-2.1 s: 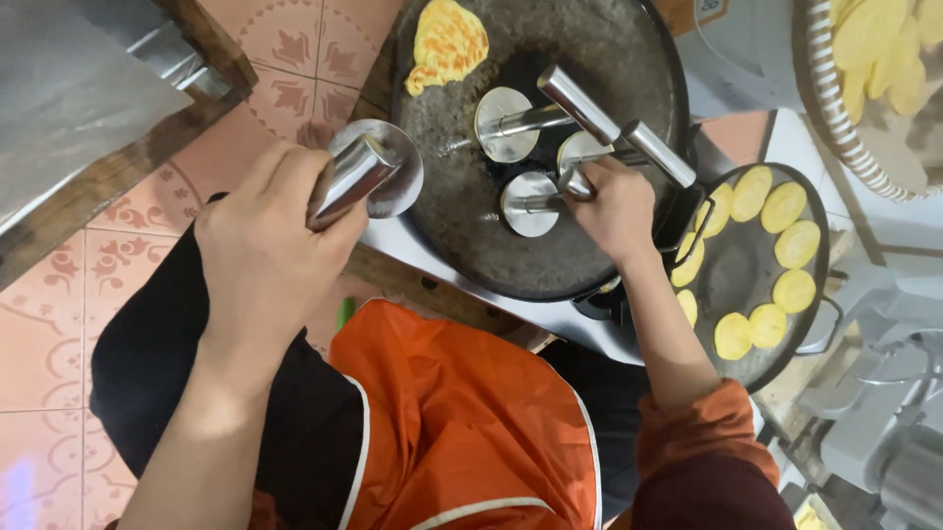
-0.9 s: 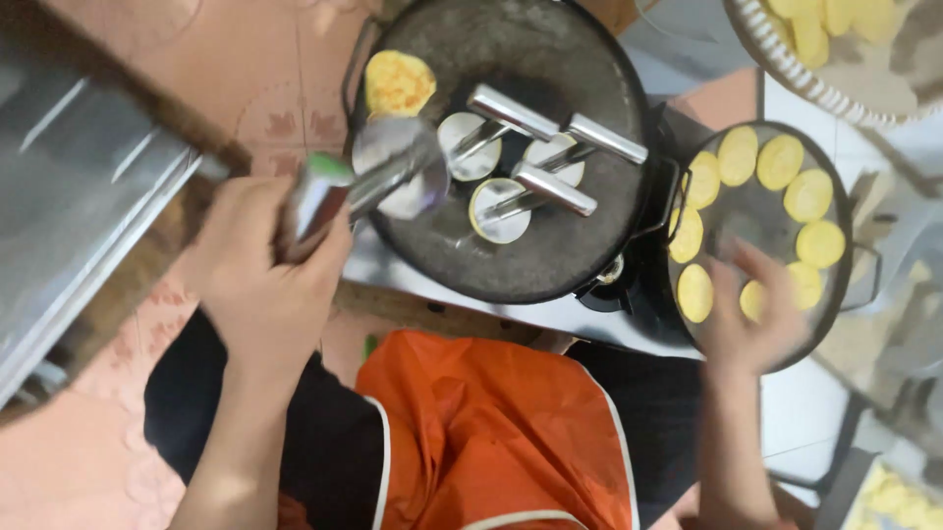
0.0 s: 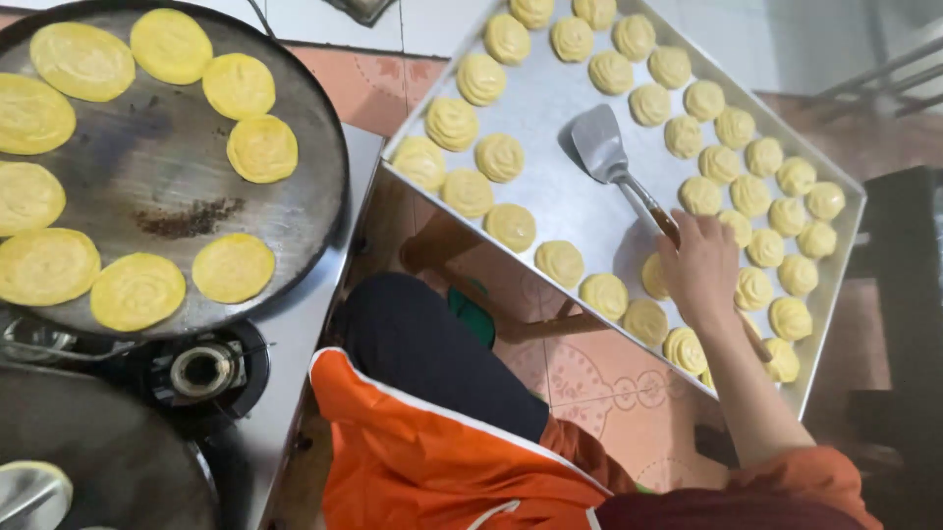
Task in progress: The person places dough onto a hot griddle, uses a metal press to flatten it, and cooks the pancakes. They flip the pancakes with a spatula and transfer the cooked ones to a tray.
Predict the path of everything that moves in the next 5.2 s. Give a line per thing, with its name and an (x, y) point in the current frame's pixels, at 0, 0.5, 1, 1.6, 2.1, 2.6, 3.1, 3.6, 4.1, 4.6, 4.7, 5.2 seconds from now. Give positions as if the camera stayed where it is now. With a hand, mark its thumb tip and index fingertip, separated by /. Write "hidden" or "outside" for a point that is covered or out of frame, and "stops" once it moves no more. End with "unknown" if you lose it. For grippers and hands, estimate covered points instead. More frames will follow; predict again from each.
metal spatula with wooden handle: (656, 213) (683, 218) (722, 220) (803, 148) (766, 115) (663, 210) stops
swirled yellow dough piece: (500, 156) (490, 158) (556, 87) (563, 85) (531, 60) (485, 282) outside outside outside outside outside outside
swirled yellow dough piece: (648, 103) (648, 103) (648, 103) (611, 58) (581, 35) (440, 386) outside outside outside outside outside outside
swirled yellow dough piece: (682, 135) (682, 135) (682, 135) (638, 93) (597, 54) (429, 327) (62, 427) outside outside outside outside hidden
right hand: (663, 238)/(677, 212) (694, 229)/(668, 212) (737, 248)/(720, 233) (849, 176)/(799, 151) (822, 127)/(771, 105) (594, 242)/(566, 222) (83, 418)/(54, 389) outside outside outside outside outside

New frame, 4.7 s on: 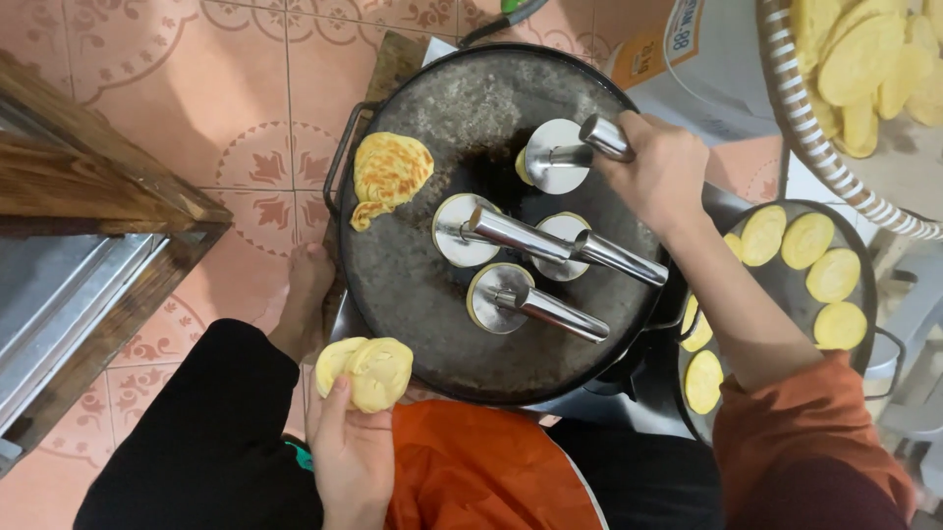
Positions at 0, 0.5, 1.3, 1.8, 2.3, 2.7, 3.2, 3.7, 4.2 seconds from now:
steel press with T-handle: (572, 152) (548, 149) (538, 150) (544, 157) (544, 157) (544, 157) hidden hidden hidden
swirled yellow dough piece: (337, 365) (344, 365) (336, 369) (366, 391) (491, 440) (386, 274) hidden hidden hidden
swirled yellow dough piece: (380, 372) (384, 371) (377, 376) (406, 406) (532, 428) (570, 366) stops
left hand: (343, 375)/(341, 348) (346, 375)/(352, 346) (340, 383)/(341, 349) (361, 402)/(367, 364) (475, 433)/(487, 404) (424, 311)/(384, 272) outside outside outside
right hand: (598, 153)/(629, 150) (578, 153)/(599, 149) (568, 152)/(590, 144) (633, 193)/(649, 186) (550, 433)/(555, 391) (551, 391)/(554, 368) outside outside outside

